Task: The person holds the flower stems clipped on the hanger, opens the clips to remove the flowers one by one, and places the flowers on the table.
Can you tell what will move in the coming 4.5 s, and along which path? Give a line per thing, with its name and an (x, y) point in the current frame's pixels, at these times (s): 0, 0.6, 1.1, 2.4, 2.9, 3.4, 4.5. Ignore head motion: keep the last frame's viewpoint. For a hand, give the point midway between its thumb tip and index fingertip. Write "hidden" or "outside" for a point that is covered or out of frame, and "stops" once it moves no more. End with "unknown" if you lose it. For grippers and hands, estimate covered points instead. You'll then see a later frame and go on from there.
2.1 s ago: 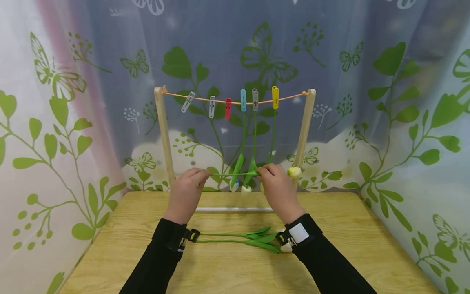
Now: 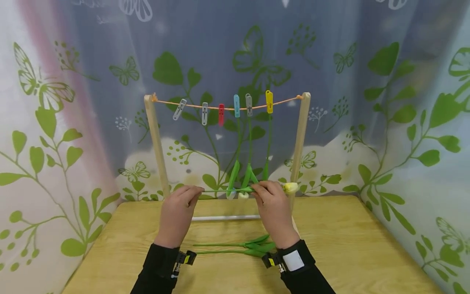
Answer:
pale yellow tulip: (247, 189) (245, 193) (244, 198) (243, 205) (242, 211) (242, 212) (241, 222)
left hand: (205, 189) (204, 195) (204, 198) (205, 205) (205, 209) (205, 211) (205, 220)
right hand: (251, 187) (249, 191) (248, 195) (246, 204) (246, 209) (246, 210) (245, 219)

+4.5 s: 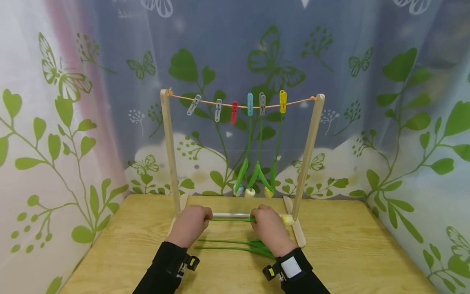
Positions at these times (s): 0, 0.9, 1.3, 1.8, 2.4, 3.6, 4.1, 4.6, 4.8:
pale yellow tulip: (247, 220) (245, 227) (245, 231) stops
left hand: (212, 216) (210, 222) (209, 227) (210, 231) (209, 232) (211, 230) (223, 200) (232, 156) (240, 143)
right hand: (251, 218) (250, 225) (250, 229) (253, 232) (253, 233) (252, 230) (247, 224) stops

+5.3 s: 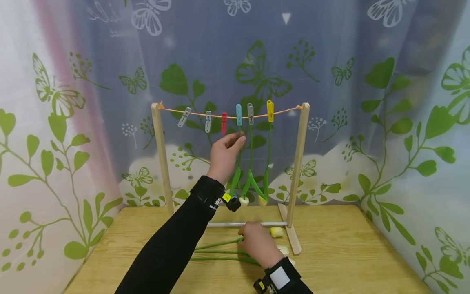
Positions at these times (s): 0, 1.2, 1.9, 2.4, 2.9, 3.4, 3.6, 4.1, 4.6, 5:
right hand: (240, 236) (243, 230) (260, 166) (259, 124) (241, 115) (237, 117) (237, 118) (237, 120) (236, 114) (237, 115)

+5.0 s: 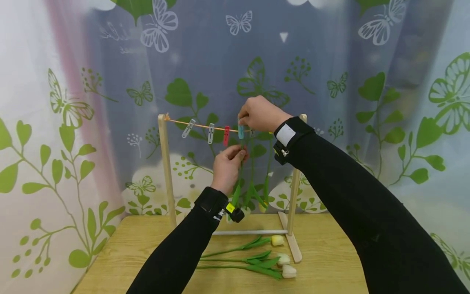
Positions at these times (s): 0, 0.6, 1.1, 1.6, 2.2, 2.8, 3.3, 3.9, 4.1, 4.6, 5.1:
left hand: (245, 149) (246, 149) (243, 150) (242, 150) (242, 150) (244, 149) (245, 146) (234, 147) (229, 148) (220, 157) (214, 165)
right hand: (238, 124) (239, 125) (238, 117) (242, 126) (243, 151) (242, 174) (234, 191) (239, 188) (243, 187) (249, 185) (251, 183)

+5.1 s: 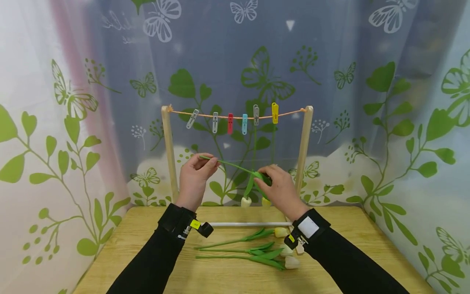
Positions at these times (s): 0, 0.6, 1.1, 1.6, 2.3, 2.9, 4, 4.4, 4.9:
light blue tulip: (249, 171) (249, 171) (251, 175) (251, 178) (250, 184) (250, 187) (250, 194) stops
left hand: (218, 158) (218, 169) (216, 175) (214, 179) (215, 186) (214, 191) (213, 196) stops
right hand: (254, 176) (259, 174) (258, 177) (257, 178) (258, 182) (257, 186) (256, 192) stops

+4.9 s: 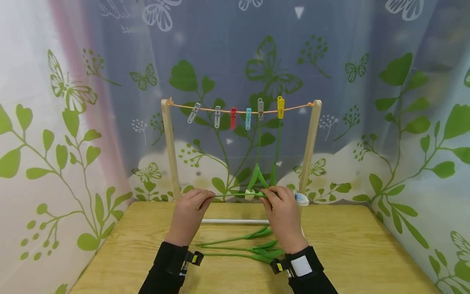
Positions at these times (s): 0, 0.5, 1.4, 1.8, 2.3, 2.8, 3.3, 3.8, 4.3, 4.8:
light blue tulip: (255, 194) (254, 196) (255, 201) (253, 202) (252, 204) (249, 212) (249, 218) (249, 223) (248, 229) (247, 234)
left hand: (216, 196) (216, 196) (217, 202) (215, 203) (214, 205) (214, 212) (214, 217) (215, 221) (214, 227) (213, 231)
right hand: (260, 192) (259, 193) (261, 198) (258, 200) (256, 203) (254, 211) (253, 217) (252, 222) (251, 229) (251, 233)

